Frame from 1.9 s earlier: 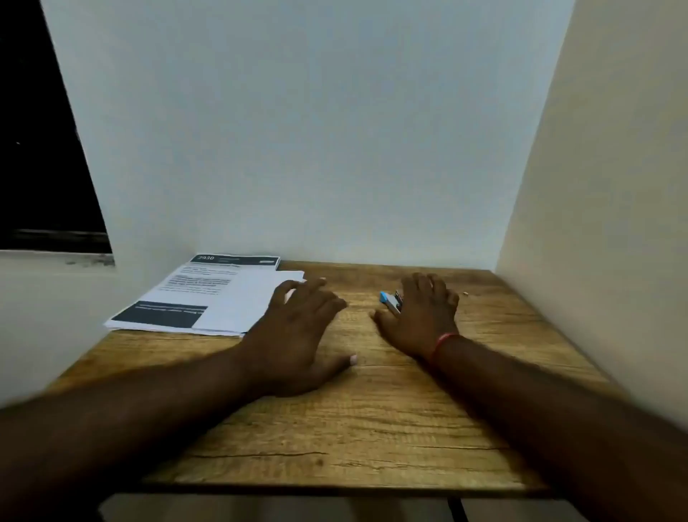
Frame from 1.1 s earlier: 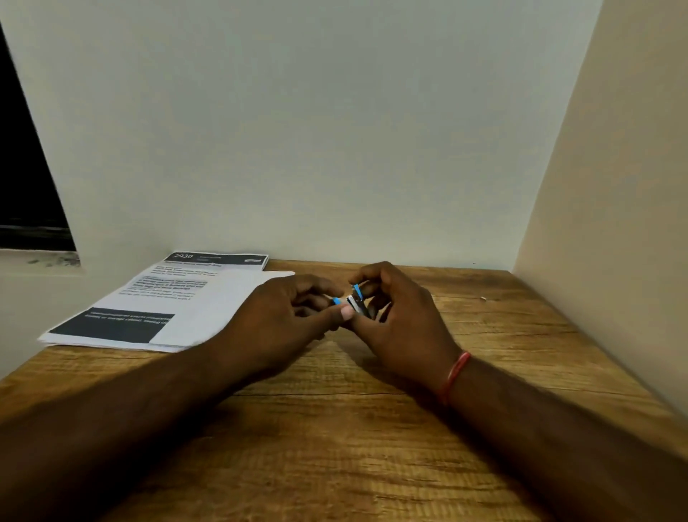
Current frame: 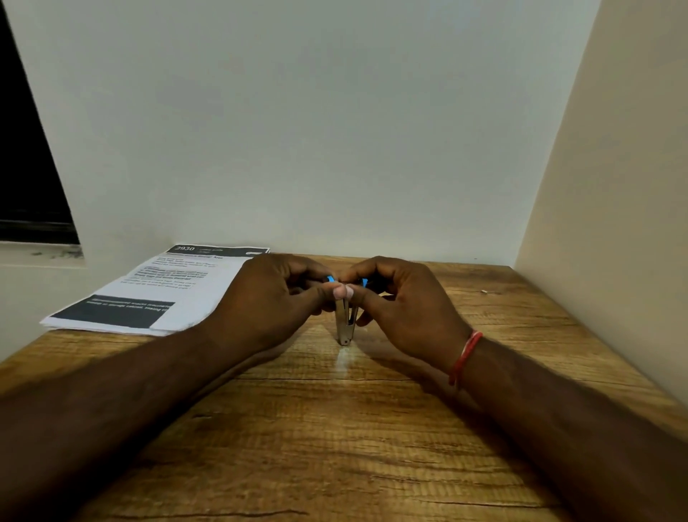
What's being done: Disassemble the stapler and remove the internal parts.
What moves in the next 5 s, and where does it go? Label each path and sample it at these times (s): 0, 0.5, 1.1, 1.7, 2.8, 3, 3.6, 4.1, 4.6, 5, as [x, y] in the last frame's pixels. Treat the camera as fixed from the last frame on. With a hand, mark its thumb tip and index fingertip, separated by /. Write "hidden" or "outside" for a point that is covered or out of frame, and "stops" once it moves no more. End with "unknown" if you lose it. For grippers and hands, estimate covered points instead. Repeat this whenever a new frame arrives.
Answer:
small blue and metal stapler: [346, 310] [347, 310] [347, 314] [350, 318] [345, 330] [345, 330] [346, 325] [338, 328] [332, 328] [326, 328]
left hand: [343, 288]/[338, 284] [350, 288]/[339, 285] [350, 291]/[336, 291] [339, 292]/[330, 289] [338, 350]/[363, 314] [339, 349]/[355, 320] [339, 345]/[336, 321] [328, 344]/[331, 306] [330, 340]/[328, 309] [329, 341]/[323, 316]
right hand: [343, 289]/[346, 285] [349, 286]/[351, 288] [352, 286]/[349, 293] [362, 284]/[357, 287] [369, 322]/[367, 312] [368, 320]/[367, 311] [371, 317]/[367, 310] [359, 317]/[356, 312] [344, 317]/[347, 324] [334, 320]/[341, 326]

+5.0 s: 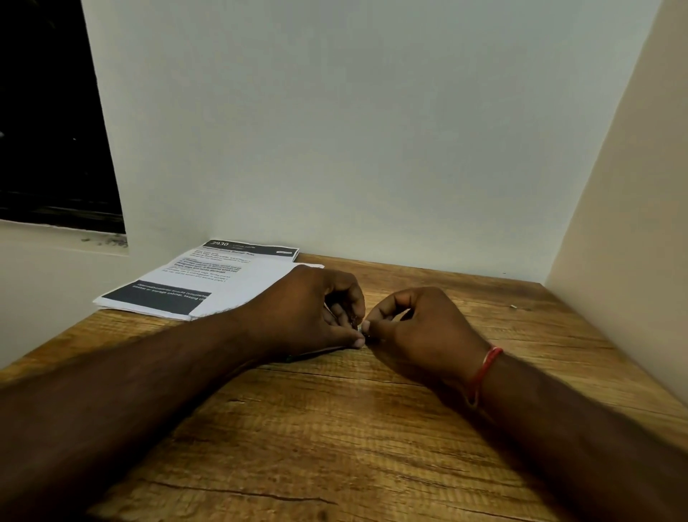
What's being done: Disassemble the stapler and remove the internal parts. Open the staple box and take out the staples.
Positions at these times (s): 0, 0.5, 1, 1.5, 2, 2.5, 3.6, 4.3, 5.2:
small blue and metal stapler: [358, 330] [367, 333] [361, 330] [360, 330] [369, 328] [383, 329] stops
blue staple box sleeve: hidden hidden hidden hidden [445, 314] [435, 312] [394, 302] [385, 316] [374, 340]
white inner tray of staple box: hidden hidden hidden hidden hidden hidden [420, 307] [413, 313] [404, 338]
short silver staple strip: hidden [364, 321] [368, 329] [372, 338] [373, 360] stops
left hand: [359, 344]/[355, 319] [360, 343]/[355, 315] [359, 343]/[358, 313] [355, 337]/[354, 309] [355, 335]/[359, 307] [370, 326]/[373, 274] [371, 298]/[366, 316] [379, 336]/[375, 313] [364, 353]/[357, 335]
right hand: [365, 324]/[372, 330] [373, 320]/[372, 308] [371, 328]/[363, 322] [383, 333]/[376, 330] [424, 296]/[425, 295] [429, 319]/[440, 316] [384, 312]/[381, 291] [384, 333]/[379, 282] [416, 356]/[401, 322]

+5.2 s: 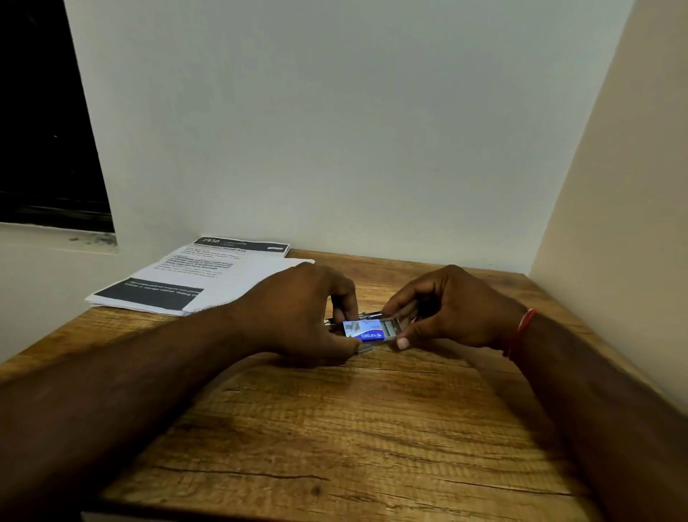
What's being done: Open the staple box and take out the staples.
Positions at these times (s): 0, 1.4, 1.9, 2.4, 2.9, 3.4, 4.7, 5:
blue staple box sleeve: [364, 329] [357, 327] [350, 348] [358, 366] stops
white inner tray of staple box: [392, 327] [398, 333] [401, 337] [391, 342] [390, 347] [386, 348] stops
left hand: [354, 341]/[348, 325] [350, 339]/[344, 322] [338, 359]/[339, 335] [371, 334]/[372, 333] [364, 338]/[377, 332] [360, 342]/[362, 340] stops
right hand: [404, 344]/[390, 312] [419, 341]/[407, 317] [413, 337]/[402, 318] [398, 334]/[388, 330] [393, 338]/[379, 334] [387, 335]/[378, 332] [379, 346]/[375, 343] [379, 341]/[374, 340]

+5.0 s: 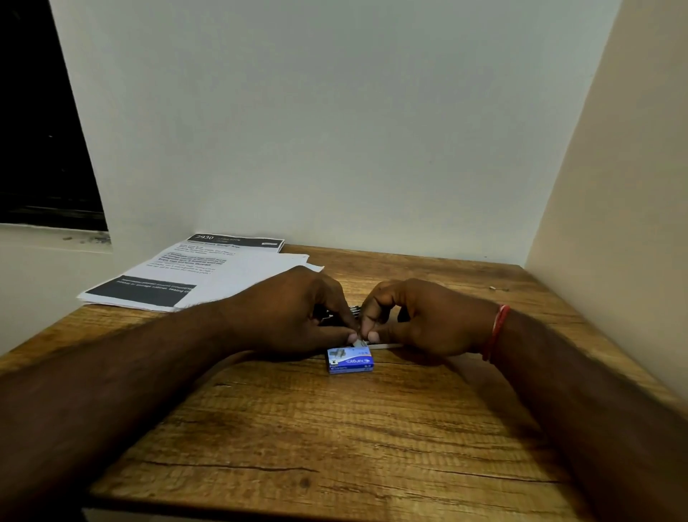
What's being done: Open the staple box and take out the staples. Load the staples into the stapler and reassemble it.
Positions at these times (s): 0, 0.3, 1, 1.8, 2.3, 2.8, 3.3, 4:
short silver staple strip: hidden hidden hidden [359, 274] [356, 278] [361, 291] [350, 307] [356, 309]
left hand: [351, 337]/[354, 333] [350, 337]/[354, 333] [352, 338]/[355, 333] [359, 286]/[360, 271] [353, 281]/[353, 274] [350, 312]/[345, 274] [333, 318]/[340, 295] [334, 319]/[342, 293]
right hand: [372, 334]/[367, 333] [367, 337]/[365, 336] [364, 329]/[365, 334] [373, 274]/[373, 267] [371, 278]/[364, 274] [369, 287]/[362, 287] [358, 302]/[351, 301] [366, 303]/[355, 297]

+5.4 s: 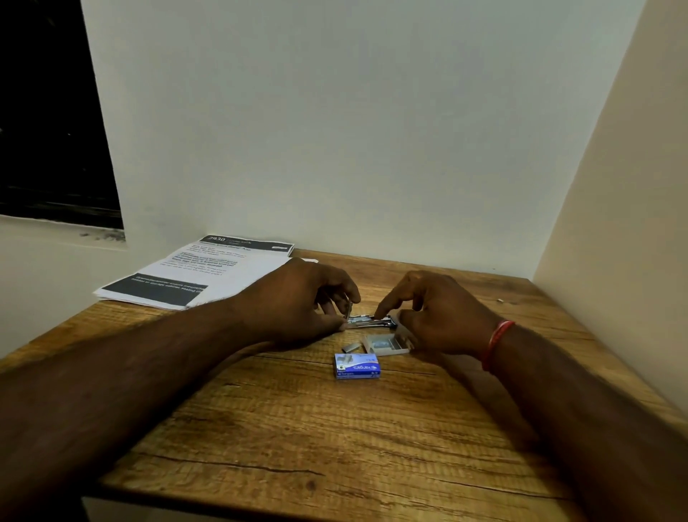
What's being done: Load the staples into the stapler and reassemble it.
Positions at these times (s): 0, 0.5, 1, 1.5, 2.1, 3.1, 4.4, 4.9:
small blue and metal stapler: [362, 322] [363, 322] [365, 322] [373, 324] [367, 323] [356, 322] [378, 322] [378, 322]
left hand: [342, 321]/[356, 301] [344, 323]/[356, 301] [349, 319]/[361, 297] [361, 321]/[381, 309] [340, 322]/[359, 305] [341, 323]/[356, 305] [366, 342]/[358, 313] [376, 352]/[356, 321]
right hand: [403, 312]/[376, 312] [398, 313]/[372, 312] [398, 313]/[382, 311] [390, 321]/[381, 315] [363, 335]/[349, 325] [388, 321]/[384, 288] [377, 338]/[365, 314] [389, 339]/[371, 323]

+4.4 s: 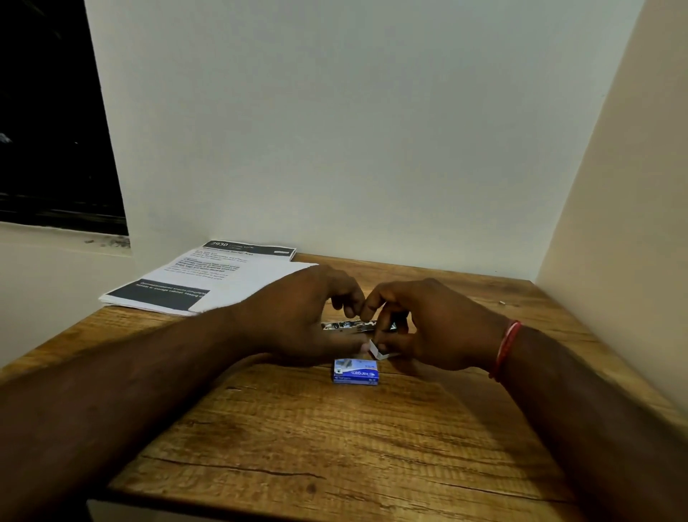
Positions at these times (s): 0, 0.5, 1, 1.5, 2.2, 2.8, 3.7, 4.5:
blue staple box sleeve: [356, 371] [356, 371] [356, 371] [356, 371] [365, 373] [356, 355] [358, 353] [361, 352]
left hand: [366, 345]/[359, 317] [376, 355]/[357, 324] [367, 355]/[367, 341] [366, 353]/[373, 347] [359, 385]/[349, 357] [355, 365]/[340, 344] [358, 364]/[358, 339] [360, 362]/[354, 342]
right hand: [378, 341]/[366, 318] [390, 342]/[371, 326] [423, 335]/[410, 327] [398, 337]/[391, 328] [403, 356]/[386, 337] [406, 359]/[390, 340] [400, 356]/[390, 342] [396, 350]/[389, 336]

